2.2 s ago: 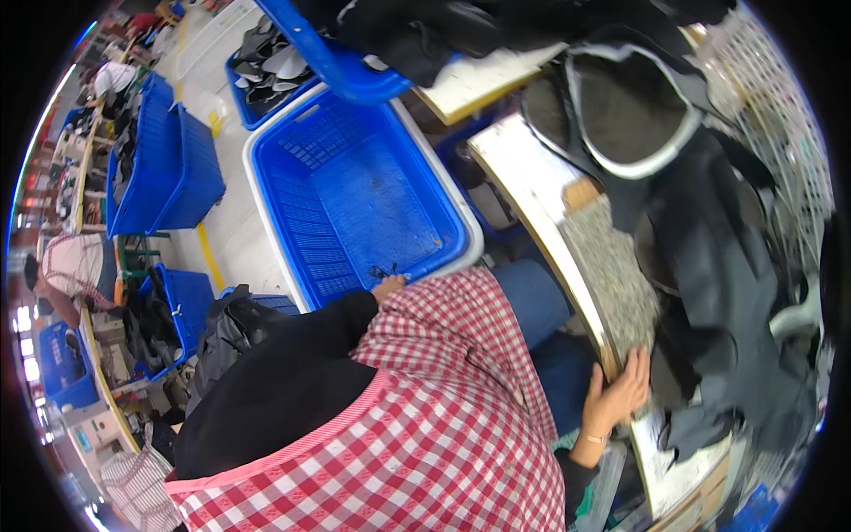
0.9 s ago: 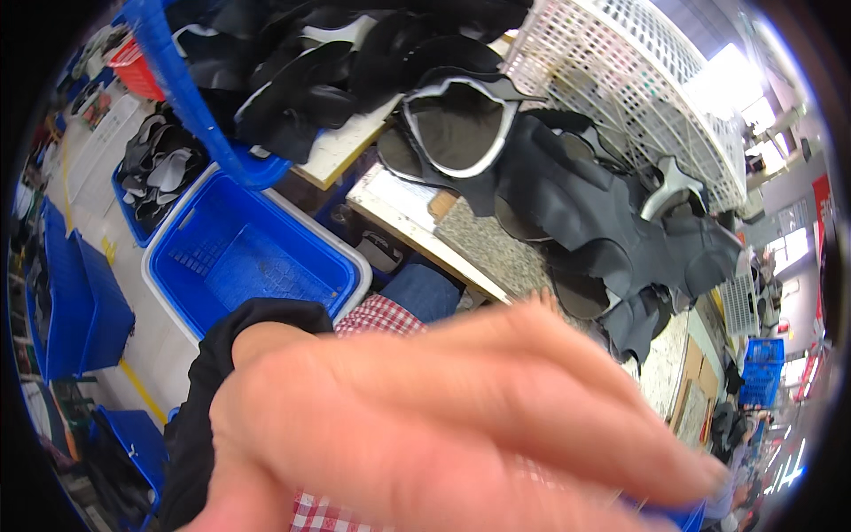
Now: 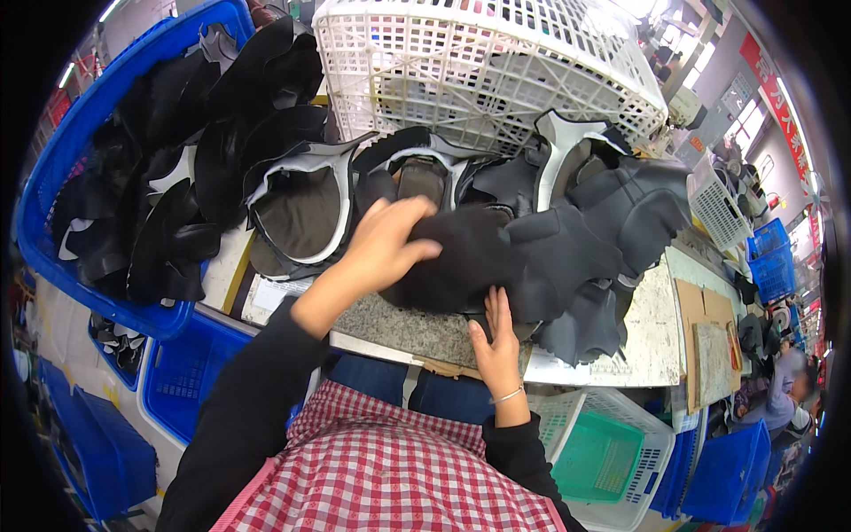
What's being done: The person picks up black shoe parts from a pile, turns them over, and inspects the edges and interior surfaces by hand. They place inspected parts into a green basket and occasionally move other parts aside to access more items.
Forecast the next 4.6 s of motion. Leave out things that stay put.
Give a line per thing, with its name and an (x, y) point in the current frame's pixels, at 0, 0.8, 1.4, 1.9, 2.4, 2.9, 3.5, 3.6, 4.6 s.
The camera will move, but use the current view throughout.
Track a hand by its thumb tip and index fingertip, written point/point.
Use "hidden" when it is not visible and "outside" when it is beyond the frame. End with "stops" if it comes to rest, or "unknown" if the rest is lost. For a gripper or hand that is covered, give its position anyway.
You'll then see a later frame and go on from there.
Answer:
black leather shoe upper: (455, 259) (369, 275) (391, 260) (454, 238) (435, 295) (414, 286) (410, 274) (409, 274) (379, 254)
left hand: (433, 255)/(428, 214) (329, 350)/(346, 337) (335, 330)/(335, 312) (409, 344)/(427, 334) (393, 354)/(401, 340) (375, 336)/(382, 325) (361, 304)/(367, 291) (361, 303)/(368, 289) (340, 289)/(359, 260)
right hand: (471, 324)/(499, 290) (393, 331)/(390, 310) (510, 309)/(497, 288) (491, 356)/(445, 344) (531, 315)/(517, 305) (438, 311)/(444, 290) (439, 295)/(434, 280) (435, 294)/(432, 278) (397, 272)/(394, 260)

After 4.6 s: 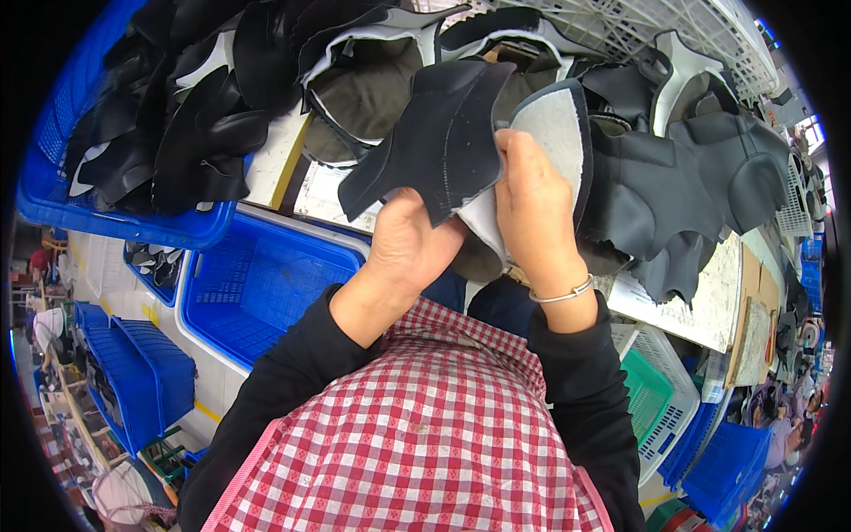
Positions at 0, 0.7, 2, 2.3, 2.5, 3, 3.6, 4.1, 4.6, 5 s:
black leather shoe upper: (465, 140) (450, 150) (535, 163) (516, 190) (491, 179) (489, 216) (501, 224) (511, 202) (551, 96) (526, 186)
left hand: (425, 174)/(446, 143) (429, 174)/(449, 161) (460, 235)/(484, 225) (433, 258)/(475, 248) (440, 270)/(465, 261) (435, 291)/(463, 279) (433, 301)/(452, 283) (411, 256)/(434, 242) (481, 428)/(522, 395) (480, 218)/(534, 219)
right hand: (496, 160)/(495, 146) (476, 171)/(476, 164) (571, 241)/(558, 220) (527, 258)/(510, 241) (513, 277)/(506, 262) (511, 294)/(505, 283) (518, 304)/(515, 293) (487, 285)/(498, 276) (547, 155)/(551, 156) (563, 192)/(548, 189)

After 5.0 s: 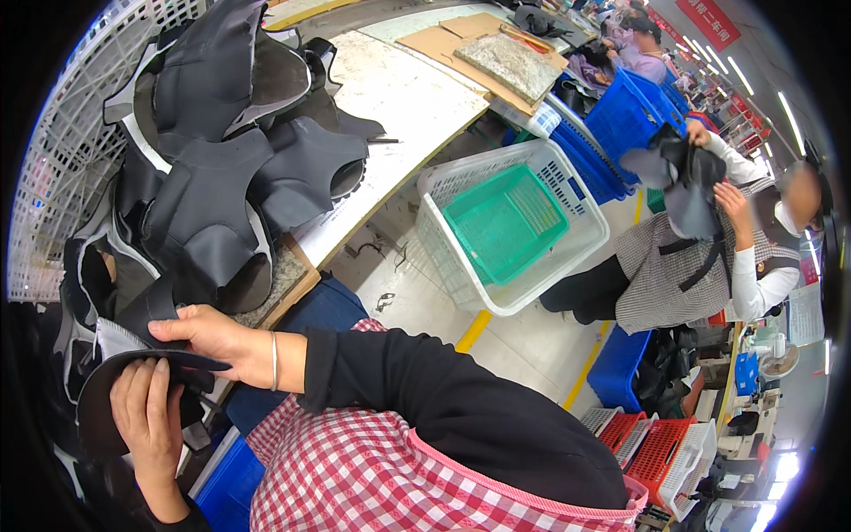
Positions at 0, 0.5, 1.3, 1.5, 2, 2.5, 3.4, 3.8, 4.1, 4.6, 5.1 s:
black leather shoe upper: (140, 359) (149, 324) (144, 349) (156, 354) stops
left hand: (162, 395)/(156, 369) (168, 376)/(160, 351) (143, 383)/(143, 370) (166, 385)/(173, 365) (144, 396)/(133, 379) (145, 403)/(138, 395) (147, 407)/(141, 396) stops
right hand: (152, 324)/(152, 332) (158, 312)/(157, 322) (156, 337)/(159, 341) (157, 340)/(160, 343) (162, 353)/(170, 362) (173, 350)/(180, 361) (174, 356)/(181, 366) (172, 360)/(178, 369) stops

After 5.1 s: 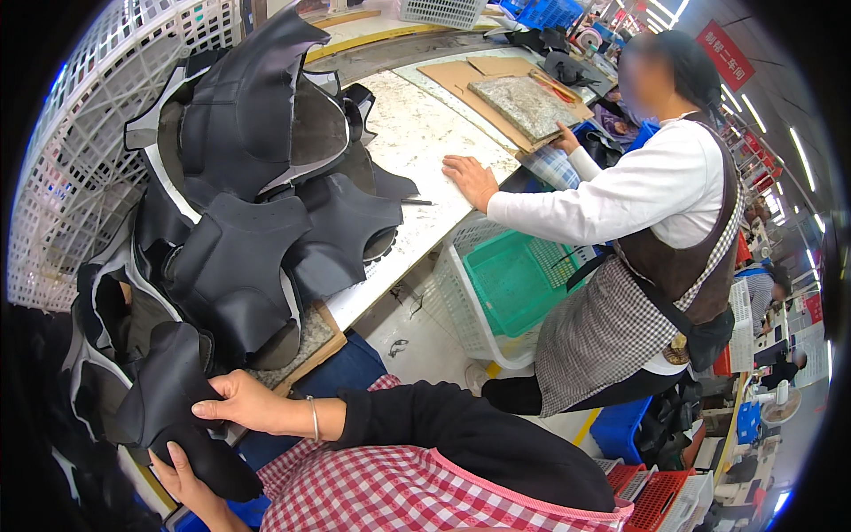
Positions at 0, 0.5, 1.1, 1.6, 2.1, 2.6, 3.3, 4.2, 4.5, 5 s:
black leather shoe upper: (170, 399) (170, 402) (93, 447) (168, 395) (159, 388) (181, 432) (273, 460) (278, 449) (278, 449) (270, 486)
left hand: (166, 442)/(159, 427) (167, 447)/(154, 433) (145, 531)/(122, 500) (155, 480)/(147, 464) (176, 480)/(170, 446) (176, 474)/(156, 456) (299, 483)/(300, 473) (304, 481)/(305, 468) (309, 475)/(309, 467) (275, 498)/(269, 492)
right hand: (195, 408)/(194, 413) (194, 412)/(202, 419) (180, 524)/(171, 504) (219, 461)/(217, 456) (212, 461)/(212, 454) (232, 449)/(236, 446) (318, 477)/(315, 467) (314, 471)/(323, 466) (323, 462)/(324, 462) (295, 489)/(291, 476)

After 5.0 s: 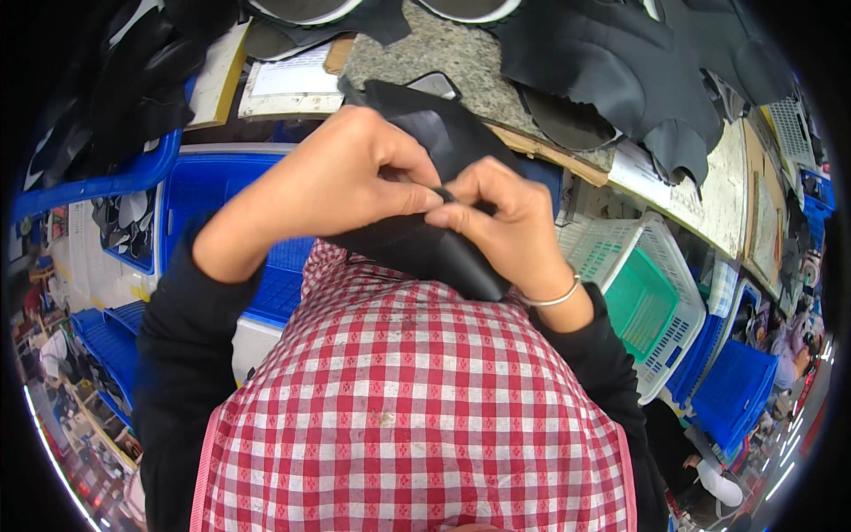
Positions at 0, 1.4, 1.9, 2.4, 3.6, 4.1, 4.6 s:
black leather shoe upper: (425, 193) (471, 205) (488, 215) (469, 209) (467, 205) (473, 205) (474, 206)
left hand: (424, 209)/(422, 197) (473, 187)/(477, 179) (472, 239)/(479, 185) (462, 217)/(452, 176) (463, 207)/(465, 194) (453, 210)/(451, 202) (440, 219)/(435, 201)
right hand: (439, 225)/(457, 211) (489, 244)/(491, 233) (486, 251)/(500, 228) (476, 239)/(491, 222) (471, 238)/(486, 217) (486, 243)/(493, 233) (492, 245)/(496, 226)

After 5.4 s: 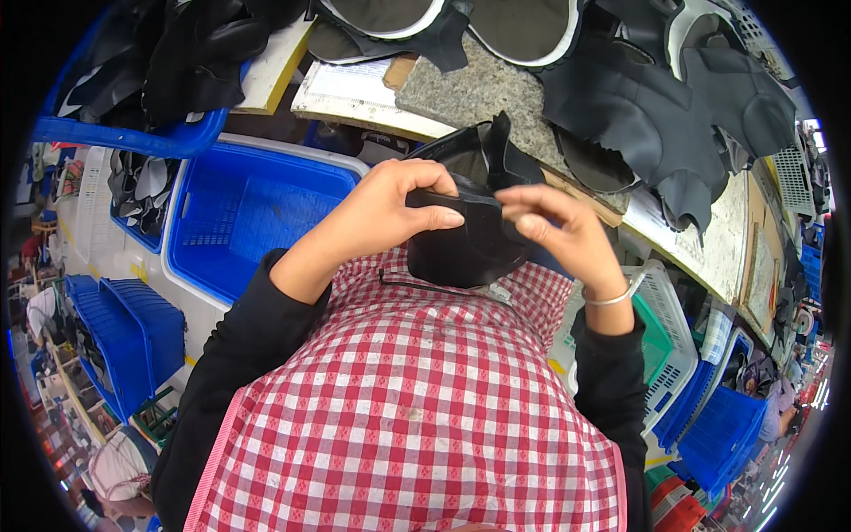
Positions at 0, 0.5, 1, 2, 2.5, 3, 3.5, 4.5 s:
left hand: (452, 225)/(444, 204) (460, 229)/(437, 205) (457, 242)/(452, 217) (463, 272)/(464, 267) (462, 246)/(448, 220) (465, 246)/(438, 222) (465, 242)/(438, 222) (447, 240)/(440, 219)
right hand: (511, 227)/(503, 215) (474, 191)/(481, 208) (477, 204)/(471, 215) (473, 222)/(479, 236) (511, 204)/(478, 209) (483, 229)/(469, 211) (487, 233)/(465, 216) (462, 256)/(465, 235)

